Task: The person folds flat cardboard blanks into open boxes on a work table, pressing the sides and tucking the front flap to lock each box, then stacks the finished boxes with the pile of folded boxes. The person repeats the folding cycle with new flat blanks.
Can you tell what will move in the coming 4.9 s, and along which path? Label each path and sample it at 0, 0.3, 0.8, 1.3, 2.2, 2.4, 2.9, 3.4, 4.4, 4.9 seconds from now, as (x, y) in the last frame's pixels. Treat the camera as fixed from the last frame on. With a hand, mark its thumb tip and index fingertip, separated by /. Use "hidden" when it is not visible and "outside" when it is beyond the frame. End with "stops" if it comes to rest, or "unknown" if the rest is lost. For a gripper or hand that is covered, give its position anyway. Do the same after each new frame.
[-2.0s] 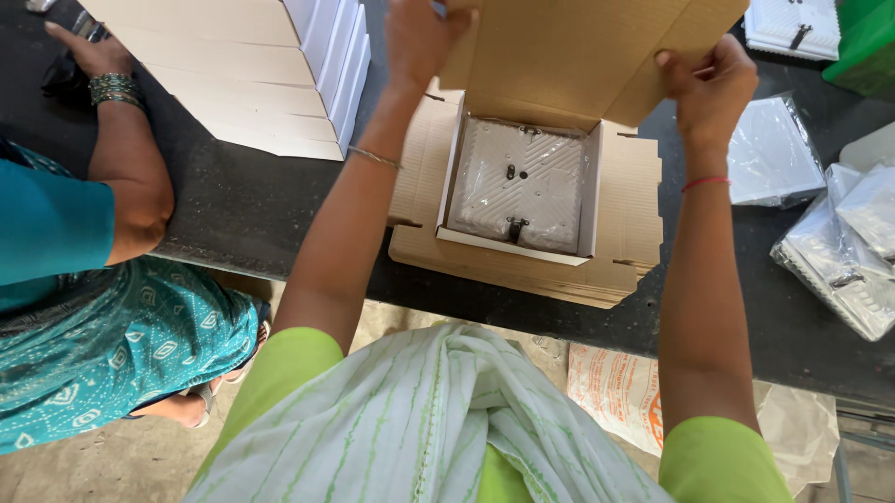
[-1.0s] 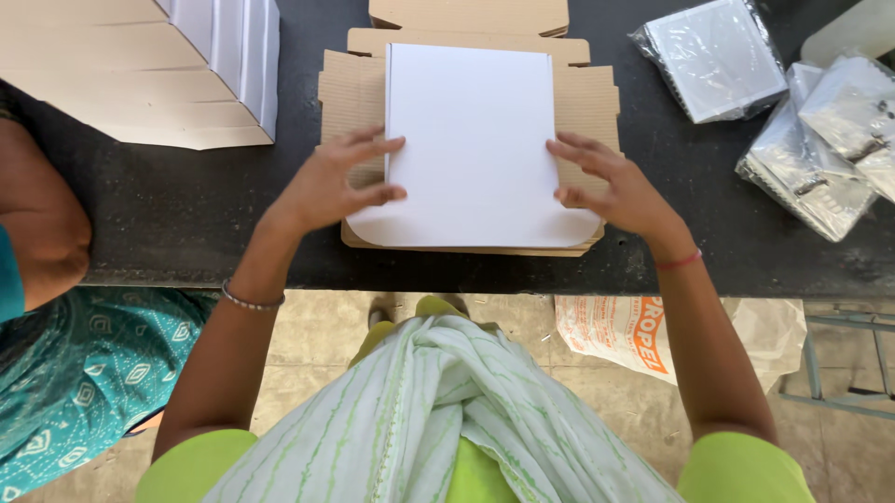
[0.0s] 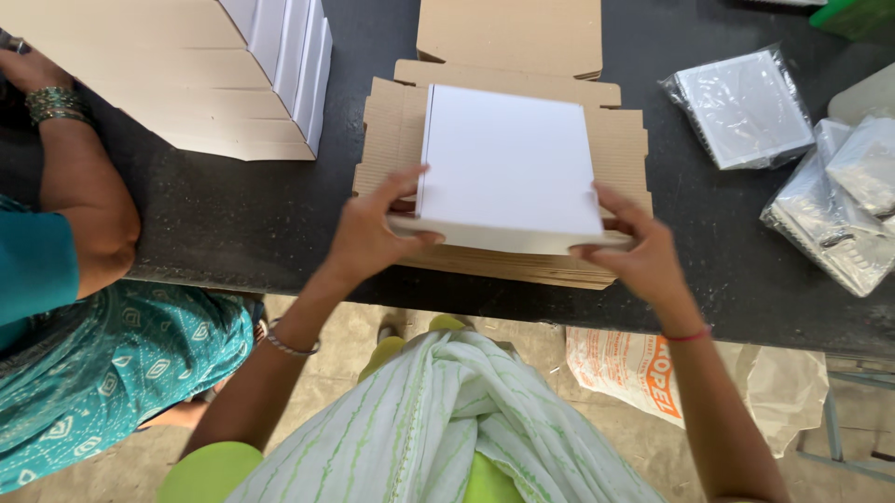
white cardboard box: (509, 168) (521, 100) (524, 82) (527, 74) (529, 82) (529, 77) (527, 84) (522, 94) (530, 94) (519, 111)
left hand: (444, 238)/(426, 161) (453, 67)/outside outside outside outside outside outside/(446, 0) (552, 4)/outside outside/(544, 8) (571, 69)/(544, 82)
right hand: (575, 253)/(595, 183) (642, 90)/(680, 41) (683, 45)/(677, 27) outside (696, 30)/outside (680, 30)/outside (654, 62)/(649, 71) (603, 118)/(624, 115) (421, 200)/(413, 173) (511, 245)/(544, 197)

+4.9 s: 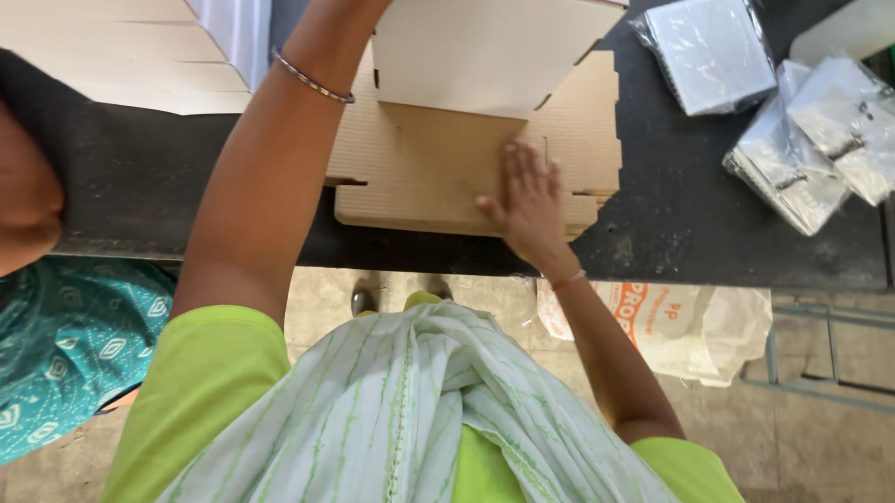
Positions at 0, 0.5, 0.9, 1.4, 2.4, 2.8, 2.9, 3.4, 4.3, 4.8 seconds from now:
white cardboard box: (482, 50) (523, 74) (466, 156) outside outside outside outside hidden hidden hidden
white cardboard box folded from a blank: (461, 147) (461, 147) (461, 147) (461, 147) (461, 147) (461, 147) (461, 147) (471, 103) (523, 102) (477, 104)
left hand: outside/(508, 17) (509, 67)/(481, 15) (402, 229)/(377, 172) (163, 131)/(98, 92) outside outside outside (327, 146)/(293, 117) (308, 133)/(299, 114) (391, 162)/(375, 129)
right hand: (480, 197)/(512, 146) (622, 174)/(573, 176) (563, 161)/(534, 155) outside outside outside outside (561, 132)/(602, 103) (629, 142)/(625, 116) (556, 167)/(562, 137)

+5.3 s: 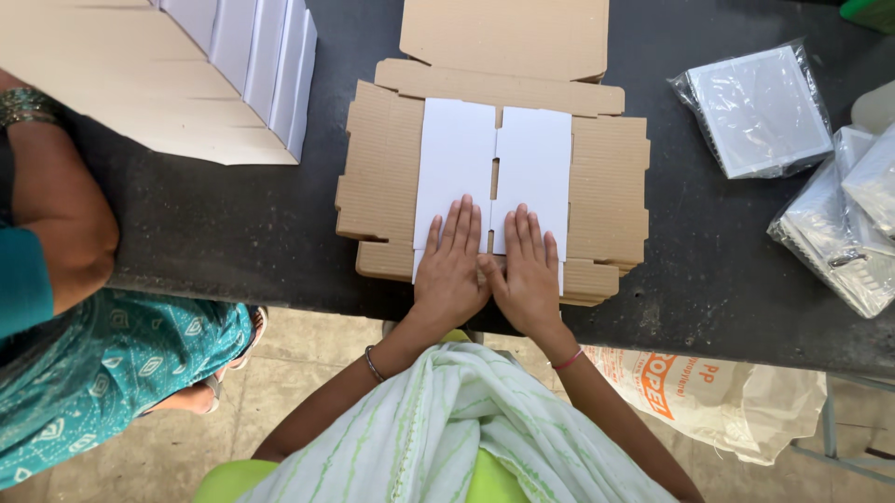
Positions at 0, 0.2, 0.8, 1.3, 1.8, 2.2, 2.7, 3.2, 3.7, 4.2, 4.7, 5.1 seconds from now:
white cardboard box folded from a blank: (494, 165) (496, 161) (496, 170) (504, 157) (498, 164) (495, 167) (500, 168) (498, 170) (491, 169) (492, 170) (510, 137) (511, 144)
left hand: (490, 261)/(472, 207) (489, 248)/(473, 199) (486, 123)/(438, 79) (440, 84)/(414, 77) (455, 117)/(438, 80) (473, 125)/(466, 99) (436, 38)/(444, 78) (333, 97)/(364, 95) (462, 328)/(458, 282) (442, 268)/(442, 231) (343, 125)/(378, 100) (418, 31)/(457, 41)
right hand: (484, 260)/(515, 217) (513, 239)/(515, 209) (524, 122)/(577, 94) (575, 106)/(598, 100) (540, 124)/(567, 92) (522, 125)/(536, 104) (590, 41)/(560, 96) (674, 118)/(615, 123) (515, 318)/(523, 300) (483, 302)/(480, 272) (512, 237)/(507, 230) (517, 259)/(508, 253)

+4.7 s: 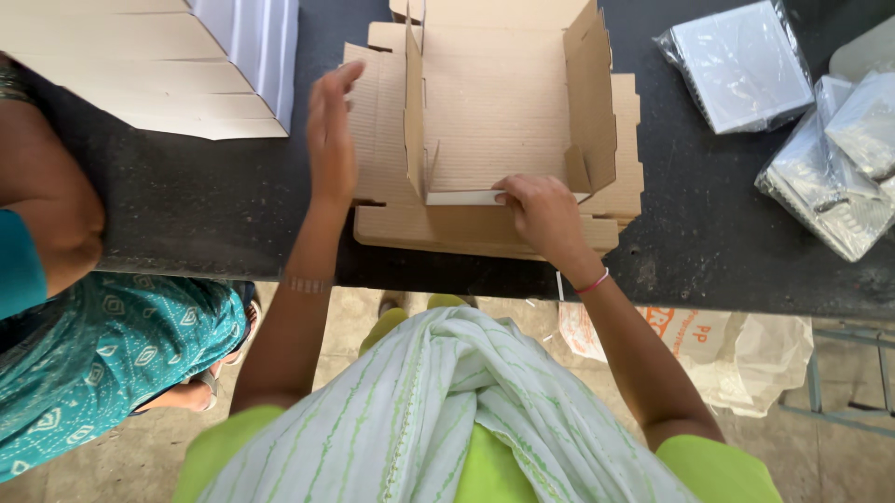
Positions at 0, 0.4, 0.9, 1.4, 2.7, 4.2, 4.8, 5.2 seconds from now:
white cardboard box folded from a blank: (499, 101) (501, 108) (497, 167) (497, 179) (499, 168) (521, 97) (538, 103) (535, 103)
left hand: (333, 82)/(366, 60) outside/(442, 3) (391, 82)/(424, 87) (389, 95)/(421, 95) (397, 104)/(419, 115) (440, 124)/(392, 106) (524, 162)/(493, 154) (519, 161)/(496, 155)
right hand: (507, 199)/(502, 192) (513, 221)/(504, 216) (514, 284)/(506, 278) (615, 160)/(622, 140) (539, 283)/(523, 270) (502, 187)/(498, 167) (526, 167)/(538, 170) (527, 166)/(543, 177)

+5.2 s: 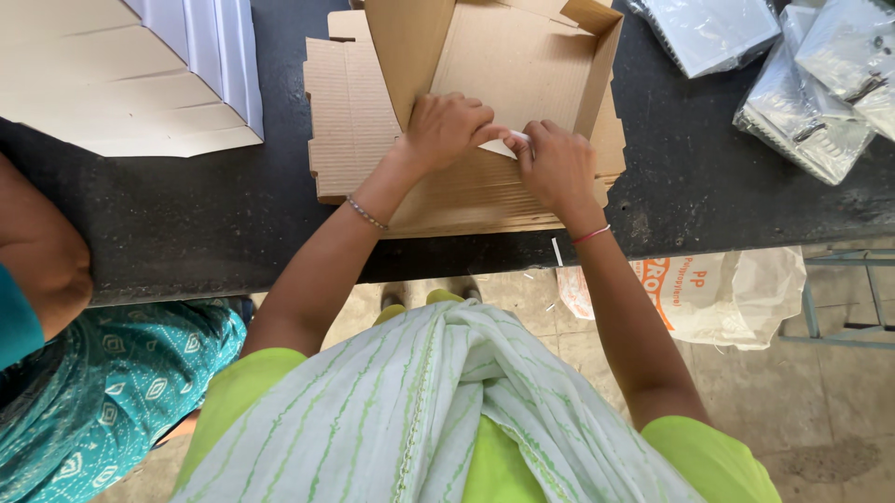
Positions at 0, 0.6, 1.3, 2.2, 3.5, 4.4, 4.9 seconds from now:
white cardboard box folded from a blank: (509, 73) (459, 101) (435, 78) (455, 87) (451, 75) (449, 92) (460, 108)
left hand: (502, 134)/(477, 131) (446, 136)/(433, 109) (424, 161)/(429, 151) (481, 216)/(436, 168) (450, 165)/(441, 150) (471, 168)/(456, 168) (501, 176)/(492, 167)
right hand: (510, 137)/(528, 146) (611, 154)/(587, 135) (545, 172)/(530, 150) (563, 178)/(529, 144) (570, 130)/(520, 126) (494, 166)/(496, 146) (518, 171)/(522, 153)

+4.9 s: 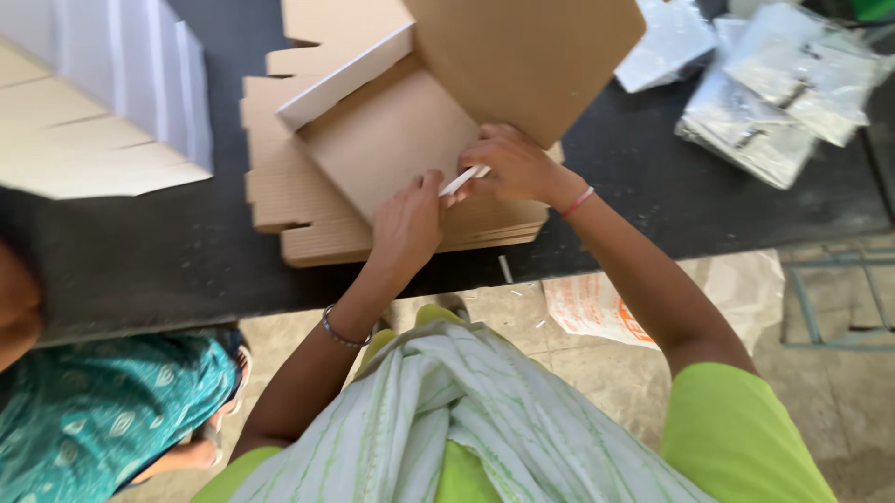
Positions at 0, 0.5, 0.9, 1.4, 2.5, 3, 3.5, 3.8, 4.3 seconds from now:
white cardboard box folded from a blank: (406, 133) (400, 128) (378, 134) (400, 134) (403, 128) (403, 128) (397, 127) (401, 136) (411, 165)
square white panel in plastic wrap: (668, 45) (668, 45) (668, 45) (651, 17) (384, 141) (312, 194) (312, 194) (312, 194) hidden
left hand: (445, 196)/(438, 188) (436, 199)/(432, 194) (446, 191)/(432, 162) (427, 231)/(407, 175) (301, 193)/(294, 182) unknown
right hand: (463, 190)/(468, 172) (463, 193)/(457, 178) (471, 194)/(457, 170) (611, 41)/(627, 11) (502, 130)/(497, 104) outside (488, 8)/outside (525, 123)/(504, 88) (498, 232)/(482, 165)

